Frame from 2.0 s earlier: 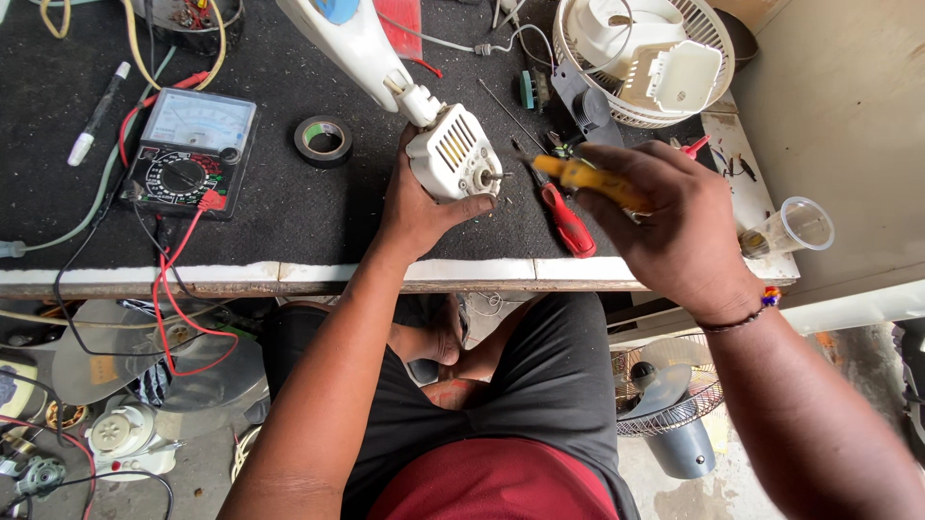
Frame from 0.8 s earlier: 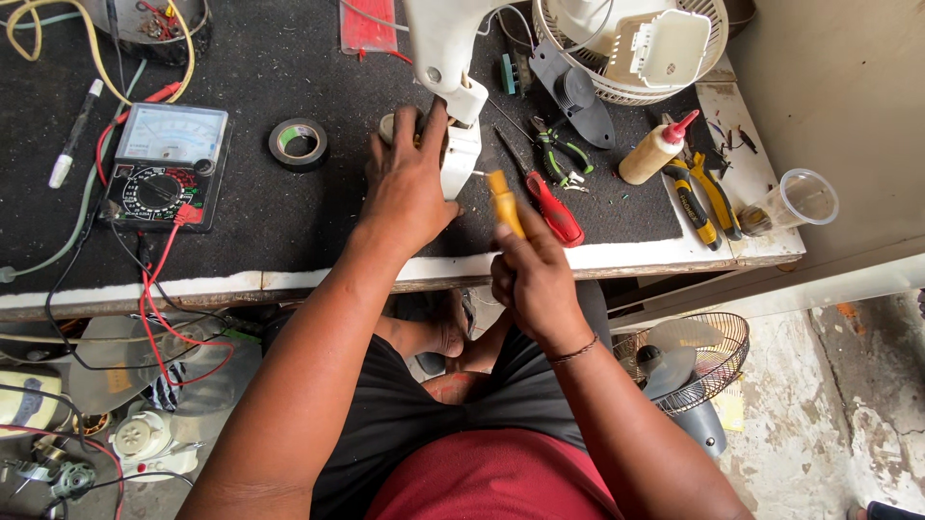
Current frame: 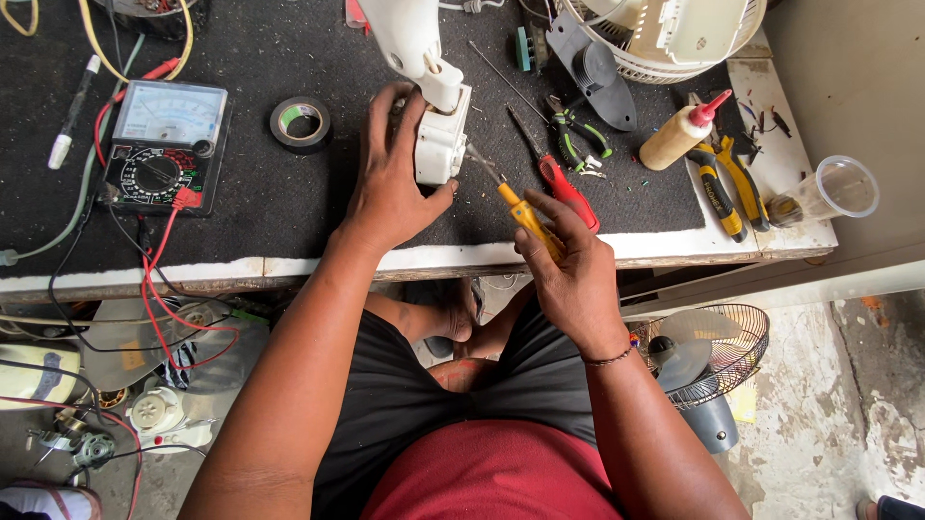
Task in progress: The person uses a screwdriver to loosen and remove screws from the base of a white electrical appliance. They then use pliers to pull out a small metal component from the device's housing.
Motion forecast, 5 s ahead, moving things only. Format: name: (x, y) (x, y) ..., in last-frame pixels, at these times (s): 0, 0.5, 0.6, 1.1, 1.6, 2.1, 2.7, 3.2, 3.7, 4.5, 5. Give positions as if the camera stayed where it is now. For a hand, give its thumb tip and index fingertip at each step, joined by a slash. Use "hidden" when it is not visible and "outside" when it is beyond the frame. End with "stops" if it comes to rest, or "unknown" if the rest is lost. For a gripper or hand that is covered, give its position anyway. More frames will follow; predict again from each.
yellow-handled screwdriver: (520, 211) (503, 224) (501, 222) (545, 205) (548, 194) (513, 178) (505, 167) (496, 165) (507, 179) (521, 180) (517, 181)
white fan body with motor: (419, 58) (418, 64) (417, 62) (417, 60) (359, 40) (356, 46) (362, 44) (386, 48) stops
white vented motor cover: (441, 140) (440, 143) (440, 142) (440, 141) (406, 133) (403, 140) (405, 139) (413, 149) stops
left hand: (451, 183)/(426, 97) (449, 185)/(422, 99) (450, 185)/(423, 100) (450, 185)/(422, 98) (412, 181)/(378, 84) (397, 164)/(378, 87) (404, 159)/(380, 87) (414, 167)/(398, 98) stops
right hand: (520, 235)/(525, 196) (507, 248)/(506, 213) (507, 248)/(508, 208) (544, 226)/(551, 188) (548, 214)/(548, 181) (516, 197)/(518, 166) (508, 185)/(509, 150) (500, 186)/(503, 163) (526, 208)/(508, 167) (537, 181)/(525, 191) (531, 179)/(517, 189)

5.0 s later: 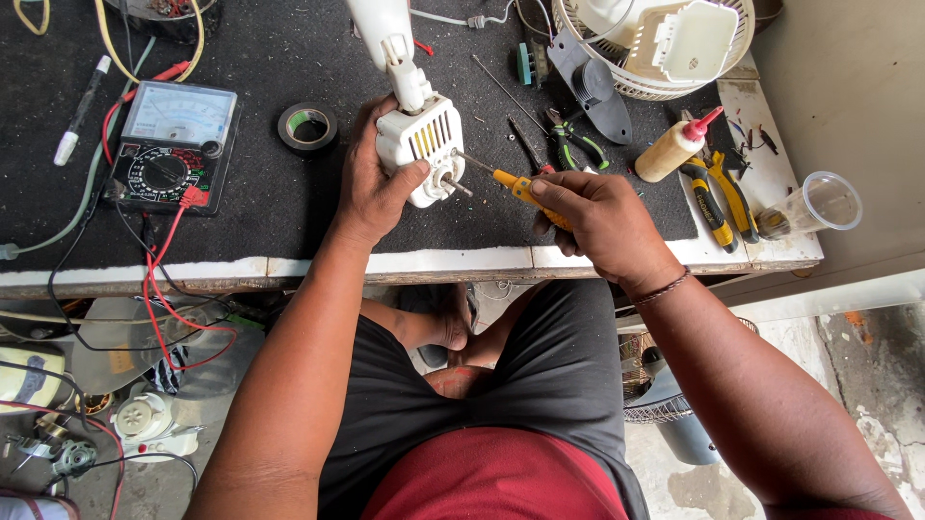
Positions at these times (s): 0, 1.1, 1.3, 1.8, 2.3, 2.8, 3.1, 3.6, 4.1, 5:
yellow-handled screwdriver: (520, 186) (502, 196) (497, 194) (478, 188) (525, 201) (521, 196) (508, 189) (566, 179) (585, 165) (491, 177)
white fan body with motor: (396, 53) (392, 49) (395, 51) (396, 50) (396, 50) (399, 51) (401, 52) (400, 49) (397, 51) (375, 42)
gray plate with round knob: (590, 87) (590, 87) (590, 87) (590, 87) (590, 87) (590, 87) (590, 87) (590, 87) (590, 87) (565, 59)
right hand: (534, 184)/(520, 195) (529, 207)/(528, 176) (523, 205)/(523, 172) (515, 199)/(493, 182) (543, 208)/(542, 175) (531, 203)/(532, 179) (532, 202)/(506, 187) (576, 193)/(575, 162) (591, 190)/(594, 155) (569, 84)/(576, 44)

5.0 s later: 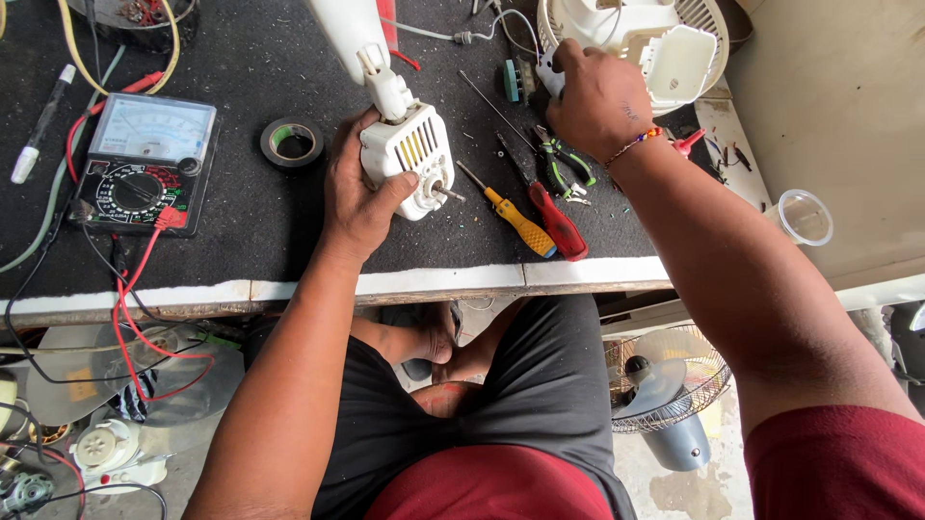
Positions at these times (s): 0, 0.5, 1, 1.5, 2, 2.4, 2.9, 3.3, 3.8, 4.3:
white fan body with motor: (370, 61) (372, 60) (376, 62) (360, 57) (367, 60) (365, 56) (389, 68) (371, 67) (373, 69) (354, 65)
gray plate with round knob: (556, 79) (551, 90) (500, 47) (475, 74) stops
left hand: (409, 178)/(387, 112) (409, 180)/(388, 116) (412, 181)/(393, 117) (403, 174)/(378, 104) (406, 177)/(385, 112) (417, 171)/(383, 107) (369, 134)/(393, 120) (359, 132)/(384, 124) (359, 130)/(384, 125) (354, 125)/(375, 129)
right hand: (559, 103)/(565, 64) (534, 120)/(582, 83) (479, 69)/(519, 51) (564, 125)/(585, 114) (541, 132)/(539, 129) (441, 212)/(458, 111) (392, 208)/(448, 115) (393, 206)/(449, 122) (392, 208)/(449, 126) (377, 218)/(439, 129)

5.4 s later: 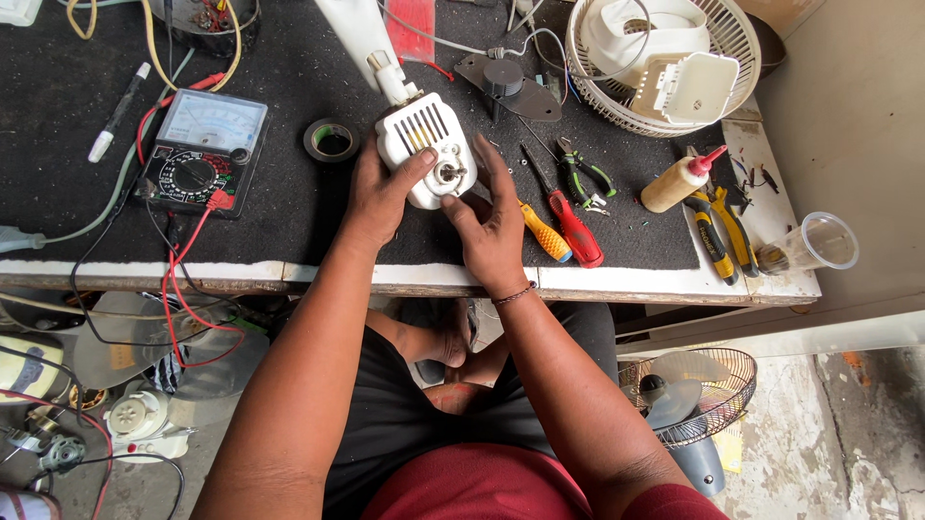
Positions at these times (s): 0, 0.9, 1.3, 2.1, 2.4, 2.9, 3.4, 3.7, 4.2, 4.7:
white fan body with motor: (379, 64) (396, 61) (435, 67) (422, 63) (433, 63) (468, 80) (502, 99) (505, 99) (501, 103) (530, 101)
white vented motor cover: (426, 149) (435, 153) (427, 159) (424, 147) (425, 142) (432, 175) (446, 173) stops
green and black cutting pliers: (580, 169) (580, 169) (580, 169) (576, 160) (591, 139) (504, 148) (516, 173) (521, 172) (491, 217) (474, 217)
left hand: (442, 149)/(415, 116) (448, 199)/(396, 106) (453, 198)/(399, 94) (439, 188)/(418, 162) (432, 178)/(429, 142) (433, 218)/(430, 214) (431, 224)/(420, 226) (431, 223)/(423, 227) (423, 226)/(419, 228) (428, 221)/(422, 221)
right hand: (443, 197)/(481, 139) (469, 209)/(477, 157) (465, 216)/(471, 169) (572, 177)/(589, 164) (588, 153)/(582, 145) (448, 178)/(478, 159) (463, 189)/(502, 168) (477, 196)/(501, 173) (493, 244)/(483, 227) (472, 233)/(483, 210)

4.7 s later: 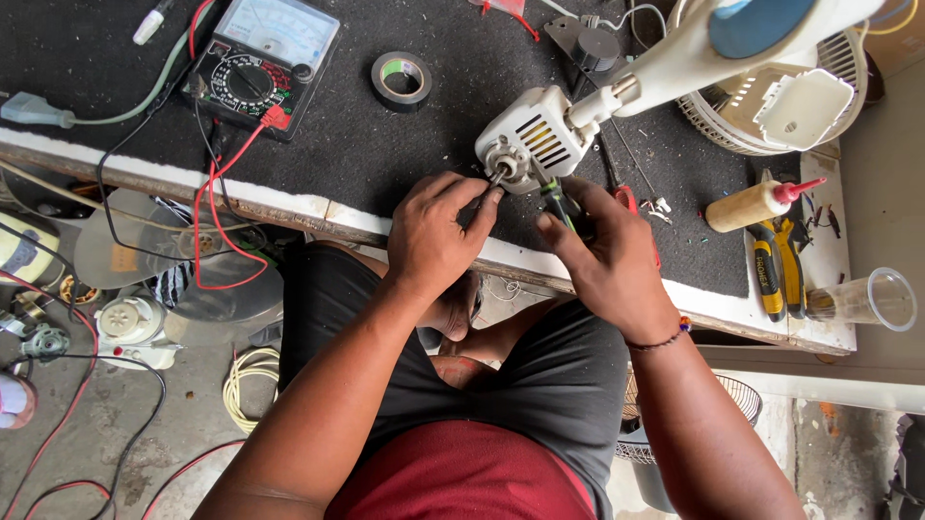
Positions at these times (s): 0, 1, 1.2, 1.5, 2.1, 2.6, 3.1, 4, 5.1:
white fan body with motor: (650, 81) (662, 218) (669, 220) (682, 220) (686, 227) (679, 222) (678, 217) (675, 217) (673, 223)
white vented motor cover: (532, 142) (566, 152) (562, 159) (562, 162) (555, 168) stops
green and black cutting pliers: (554, 196) (565, 175) (589, 187) (669, 217) (587, 197) (573, 206) (576, 193) (586, 197) (546, 215)
left hand: (498, 190)/(489, 188) (527, 195)/(533, 174) (524, 188)/(527, 177) (522, 181)/(511, 177) (521, 195)/(518, 195) (520, 198)/(519, 196) (518, 198)/(512, 204) stops
right hand: (543, 213)/(557, 191) (564, 197)/(563, 166) (591, 214)/(590, 178) (659, 242)/(676, 206) (570, 239)/(599, 170) (559, 243)/(589, 187) (558, 232)/(590, 167) (581, 226)/(590, 183) (542, 233)/(544, 200)

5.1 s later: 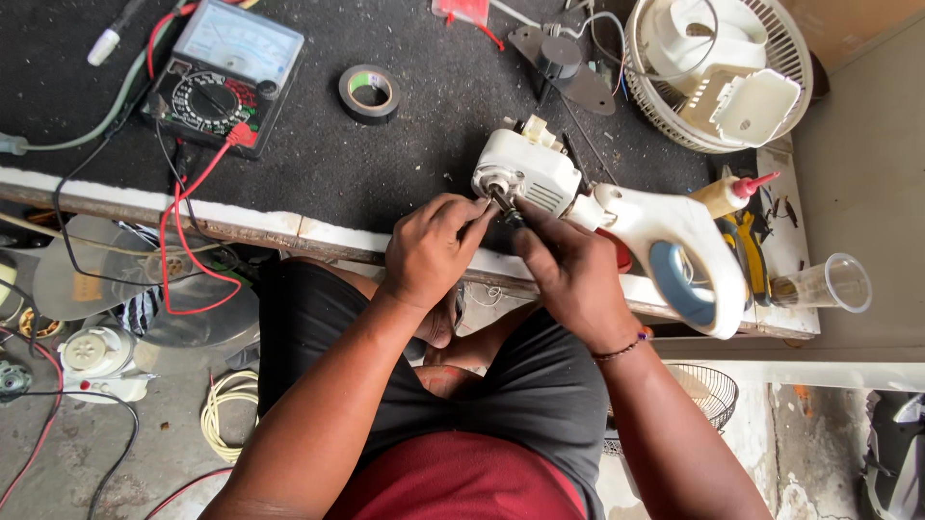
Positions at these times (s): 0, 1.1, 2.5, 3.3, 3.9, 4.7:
white fan body with motor: (640, 221) (648, 219) (624, 219) (661, 223) stops
white vented motor cover: (526, 175) (528, 177) (525, 182) (521, 186) (508, 207) (500, 38)
green and black cutting pliers: (517, 220) (610, 226) (594, 134) (599, 151) stops
left hand: (489, 206)/(482, 212) (500, 207)/(480, 211) (511, 247)/(493, 128) (500, 211)/(495, 137) (487, 228)/(493, 157) (491, 39)/(470, 36)
right hand: (514, 237)/(514, 205) (579, 252)/(600, 201) (578, 156)/(594, 130) (525, 223)/(552, 155) (549, 244)/(555, 160) (538, 240)/(555, 161)

